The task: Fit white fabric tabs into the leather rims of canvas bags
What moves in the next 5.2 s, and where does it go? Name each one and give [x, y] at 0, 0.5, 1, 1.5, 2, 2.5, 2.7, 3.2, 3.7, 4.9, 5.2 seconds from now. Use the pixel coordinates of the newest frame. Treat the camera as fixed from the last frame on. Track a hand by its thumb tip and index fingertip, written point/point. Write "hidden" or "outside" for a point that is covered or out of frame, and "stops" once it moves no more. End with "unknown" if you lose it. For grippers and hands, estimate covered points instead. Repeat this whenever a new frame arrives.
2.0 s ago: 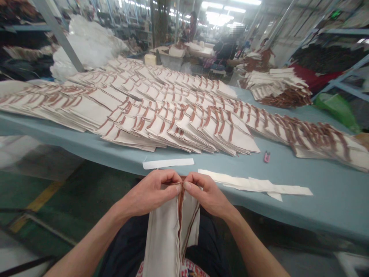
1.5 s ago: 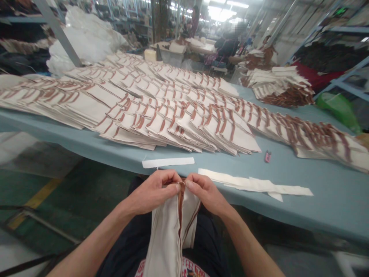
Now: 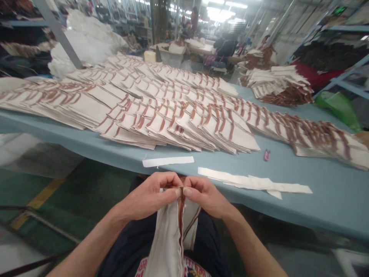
cream canvas bag with brown leather rim: [174, 232] [173, 228] [171, 221] [171, 216] [174, 225] [170, 230] [168, 232] [163, 238] [166, 237] [164, 241] [169, 236]
left hand: [183, 192]/[178, 198] [183, 188]/[177, 193] [178, 180]/[176, 186] [180, 177]/[177, 184] [184, 188]/[181, 198] [175, 193]/[175, 203] [174, 193]/[174, 204] [173, 199]/[173, 209] [173, 196]/[173, 207] [165, 204]/[166, 214] [166, 216]/[166, 224]
right hand: [181, 189]/[189, 198] [182, 184]/[188, 193] [178, 177]/[186, 187] [179, 175]/[186, 186] [183, 187]/[190, 197] [178, 188]/[191, 199] [173, 193]/[188, 200] [167, 203]/[185, 205] [173, 196]/[187, 207] [174, 208]/[182, 216] [174, 214]/[184, 221]

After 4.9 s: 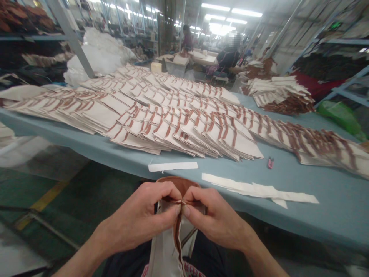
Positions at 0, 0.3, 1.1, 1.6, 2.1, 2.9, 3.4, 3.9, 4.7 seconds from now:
cream canvas bag with brown leather rim: [173, 240] [178, 236] [177, 238] [177, 239] [180, 241] [179, 235] [178, 244] [177, 228] [125, 223]
left hand: [174, 206]/[175, 214] [175, 217]/[175, 223] [175, 213]/[177, 225] [177, 213]/[176, 225] [184, 211]/[179, 216] [181, 210]/[178, 221] [173, 219]/[179, 229] [169, 213]/[163, 225] [122, 204]/[119, 217]
right hand: [182, 209]/[190, 217] [182, 215]/[192, 222] [185, 219]/[191, 225] [184, 211]/[194, 223] [186, 211]/[194, 219] [185, 201]/[197, 217] [182, 211]/[194, 225] [181, 183]/[185, 197] [156, 165]/[157, 168]

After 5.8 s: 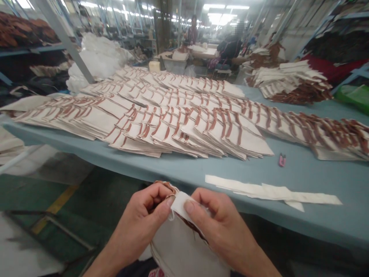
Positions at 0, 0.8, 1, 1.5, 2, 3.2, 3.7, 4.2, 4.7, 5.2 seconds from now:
cream canvas bag with brown leather rim: [179, 241] [162, 252] [165, 252] [170, 241] [180, 242] [165, 250] [169, 257] [168, 256] [159, 268] [163, 261]
white fabric strip: [182, 205] [172, 209] [170, 213] [189, 191] [223, 179] [168, 213] [176, 212] [176, 212] [178, 227] [175, 229]
left hand: [176, 199]/[172, 212] [169, 211]/[171, 205] [171, 204]/[169, 217] [163, 192]/[160, 204] [194, 199]/[198, 195] [169, 209]/[166, 231] [176, 206]/[175, 230] [173, 204]/[174, 229] [161, 250]/[152, 252] [164, 240]/[155, 265]
right hand: [183, 202]/[194, 222] [174, 205]/[179, 225] [173, 206]/[178, 225] [192, 183]/[198, 204] [236, 122]/[229, 148] [211, 179]/[213, 167] [175, 216]/[169, 207] [181, 211]/[174, 213] [182, 214]/[179, 230] [180, 218]/[178, 230]

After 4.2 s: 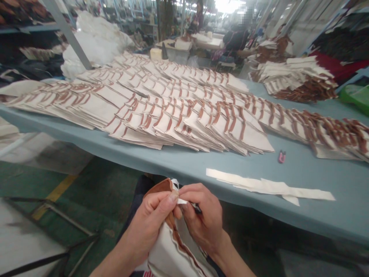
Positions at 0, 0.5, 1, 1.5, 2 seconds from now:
cream canvas bag with brown leather rim: [173, 242] [162, 253] [165, 247] [163, 222] [161, 220]
white fabric strip: [182, 201] [181, 216] [179, 217] [176, 206] [172, 195]
left hand: [178, 193]/[178, 217] [164, 237]/[155, 238] [167, 228]/[158, 251] [168, 198]/[177, 208] [167, 192]/[182, 198]
right hand: [185, 200]/[179, 202] [184, 204]/[180, 219] [182, 208]/[180, 219] [177, 194]/[176, 204] [176, 187]/[174, 194]

